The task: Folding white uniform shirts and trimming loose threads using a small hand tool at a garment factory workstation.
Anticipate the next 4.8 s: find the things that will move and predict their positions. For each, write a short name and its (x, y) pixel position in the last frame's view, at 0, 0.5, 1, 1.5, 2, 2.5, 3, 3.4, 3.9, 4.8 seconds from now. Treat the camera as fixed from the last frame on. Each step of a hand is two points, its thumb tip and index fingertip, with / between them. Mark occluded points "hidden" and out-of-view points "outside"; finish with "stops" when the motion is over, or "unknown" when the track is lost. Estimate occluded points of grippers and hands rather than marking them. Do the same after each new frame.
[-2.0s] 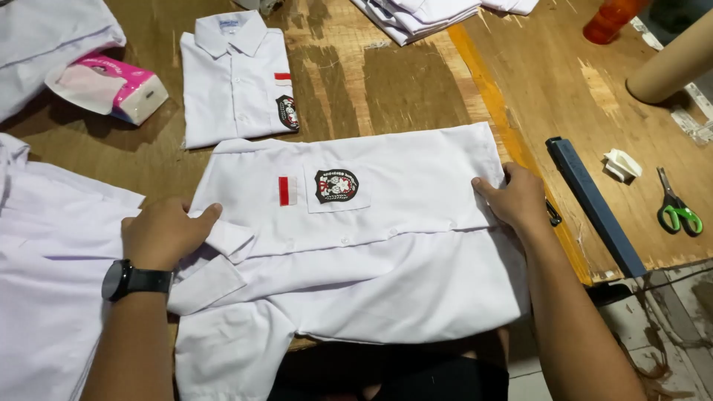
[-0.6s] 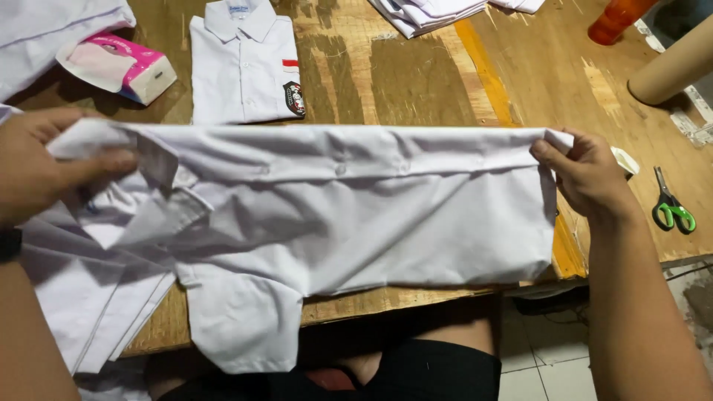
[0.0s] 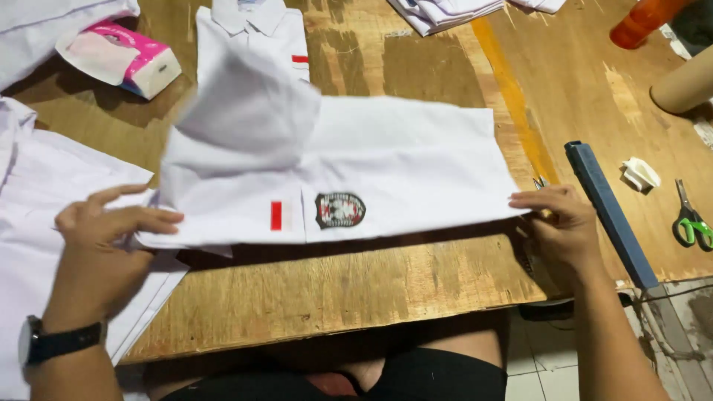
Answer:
white short-sleeved uniform shirt with badge: (334, 173) (345, 180) (349, 176) (349, 231) (350, 228) (354, 224) (345, 222) (344, 224) (338, 222) (336, 229)
left hand: (149, 252)/(176, 229) (231, 179)/(196, 153) (181, 190)/(186, 191) (256, 190)/(259, 178) (209, 89)/(201, 101) (343, 133)/(338, 124) (271, 104)/(232, 95) (259, 129)/(239, 122) (335, 142)/(328, 102) (306, 102)/(309, 100)
right hand: (521, 222)/(516, 203) (480, 180)/(482, 148) (520, 196)/(515, 191) (475, 174)/(468, 164) (484, 115)/(493, 111) (515, 93)/(522, 96) (497, 103)/(509, 113) (478, 118)/(500, 130) (419, 127)/(428, 87) (428, 111)/(438, 103)

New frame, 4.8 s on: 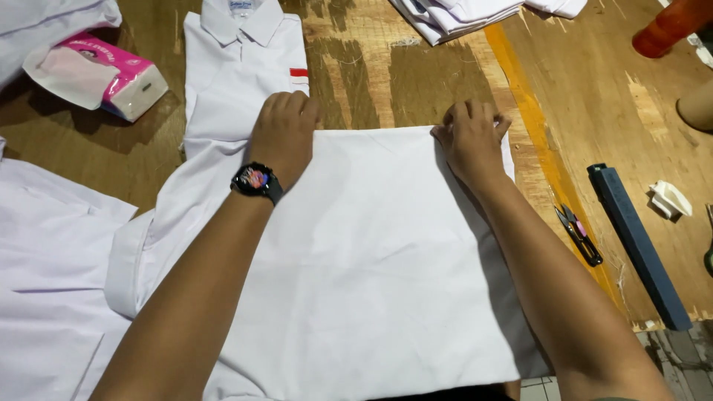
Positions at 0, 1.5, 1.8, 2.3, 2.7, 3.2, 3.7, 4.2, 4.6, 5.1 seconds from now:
white short-sleeved uniform shirt with badge: (340, 262) (338, 258) (334, 256) (334, 255) (343, 253) (346, 255) (339, 257) (334, 248) (340, 251) (336, 253)
left hand: (307, 126)/(310, 124) (366, 181)/(337, 136) (366, 181)/(338, 137) (369, 180)/(339, 137) (361, 183)/(337, 134) stops
right hand: (439, 132)/(450, 124) (519, 170)/(554, 144) (461, 143)/(462, 133) (506, 143)/(505, 167) (488, 251)/(496, 242) (555, 246)/(538, 256) (473, 258)/(481, 255) (573, 264)/(555, 283) (457, 328)/(456, 317) (451, 315)/(451, 325)

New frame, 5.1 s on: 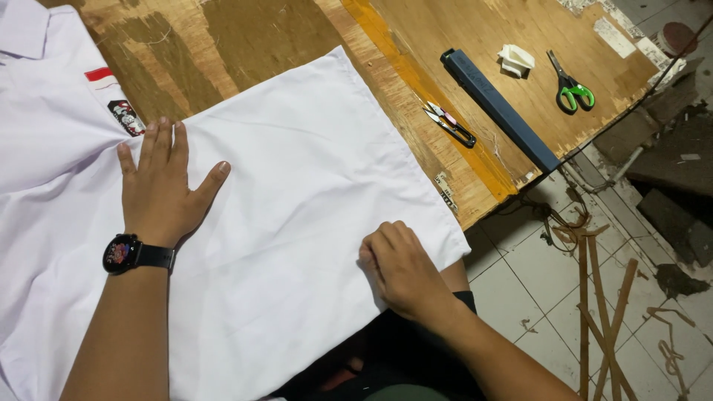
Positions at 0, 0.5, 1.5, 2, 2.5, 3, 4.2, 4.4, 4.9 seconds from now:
white short-sleeved uniform shirt with badge: (228, 247) (228, 246) (226, 253) (226, 250) (226, 244) (225, 248) (218, 247) (231, 253) (214, 254)
left hand: (224, 164)/(178, 125) (224, 165)/(178, 126) (226, 162)/(181, 130) (225, 162)/(180, 131) (223, 164)/(177, 125) (224, 166)/(178, 127) (189, 155)/(161, 119) (223, 238)/(195, 190) (210, 338)/(162, 303)
right hand: (363, 251)/(369, 259) (411, 188)/(412, 168) (356, 157)/(357, 145) (350, 133)/(357, 144) (440, 162)/(440, 153) (383, 177)/(386, 183) (383, 379)/(382, 377) (343, 361)/(344, 357) (242, 286)/(226, 261)

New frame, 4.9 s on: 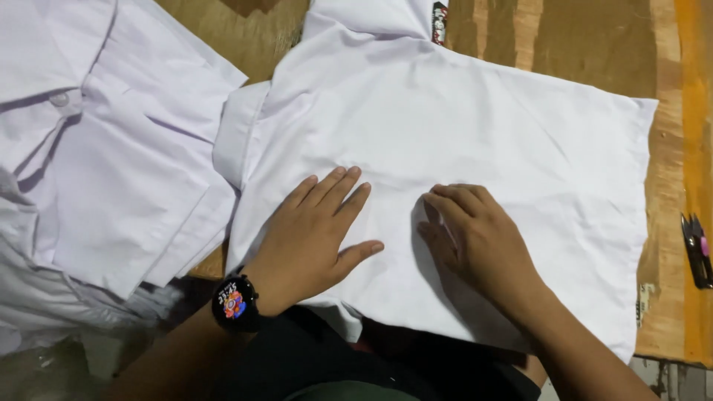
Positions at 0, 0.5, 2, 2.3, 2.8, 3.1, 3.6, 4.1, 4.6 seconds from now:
left hand: (381, 246)/(366, 188) (388, 166)/(376, 90) (389, 167)/(380, 89) (390, 167)/(380, 89) (390, 167)/(378, 90) (389, 167)/(378, 88) (373, 82)/(329, 6) outside/(318, 20) outside
right hand: (422, 226)/(427, 197) (384, 141)/(379, 124) (532, 62)/(555, 38) (413, 101)/(411, 84) (394, 43)/(395, 42) outside/(493, 19) (401, 24)/(405, 24) outside/(449, 11) outside/(435, 21)

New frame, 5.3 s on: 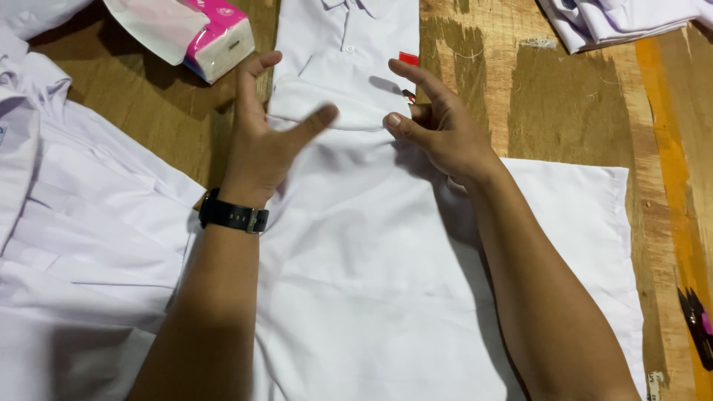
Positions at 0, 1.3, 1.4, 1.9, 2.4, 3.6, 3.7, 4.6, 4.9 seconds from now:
left hand: (331, 108)/(280, 58) (295, 100)/(279, 51) (282, 93)/(262, 41) (290, 74)/(239, 127) (333, 134)/(321, 122) (325, 127)/(306, 45) (325, 135)/(311, 44) (311, 107)/(287, 74) (315, 97)/(306, 73)
right hand: (387, 120)/(391, 65) (386, 146)/(398, 62) (393, 118)/(401, 46) (403, 96)/(412, 46) (378, 150)/(381, 56) (335, 123)/(332, 102) (340, 118)/(334, 105) (417, 75)/(420, 105) (393, 93)/(396, 87)

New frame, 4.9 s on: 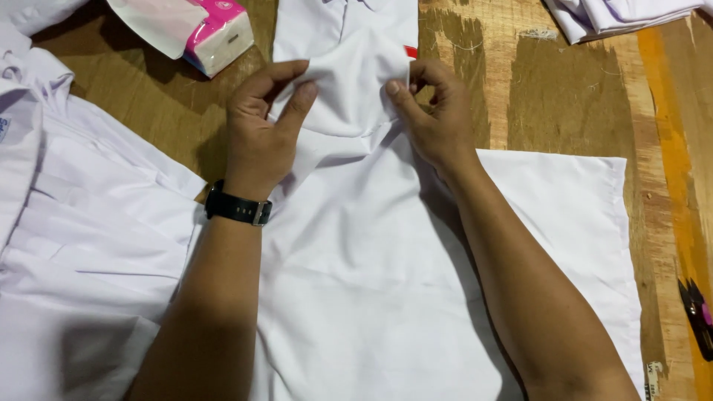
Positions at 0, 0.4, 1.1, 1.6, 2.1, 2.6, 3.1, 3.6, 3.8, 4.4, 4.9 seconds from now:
white short-sleeved uniform shirt with badge: (390, 270) (385, 273) (385, 279) (398, 274) (414, 276) (406, 280) (381, 278) (376, 282) (373, 284) (379, 279) (381, 280)
left hand: (313, 90)/(304, 66) (284, 124)/(269, 130) (351, 120)/(358, 111) (427, 140)/(406, 127) (412, 166)/(429, 138) (350, 193)/(334, 143) (341, 193)/(324, 151) (343, 196)/(326, 151) (368, 199)/(352, 137) (372, 202)/(356, 159) (372, 202)/(357, 155)
right hand: (392, 86)/(395, 80) (376, 101)/(411, 91) (416, 75)/(420, 77) (583, 168)/(595, 160) (598, 176)/(636, 134) (521, 217)/(560, 172) (329, 158)/(317, 129) (344, 102)/(337, 84) (372, 97)/(378, 78) (358, 115)/(358, 109) (372, 108)/(369, 103)

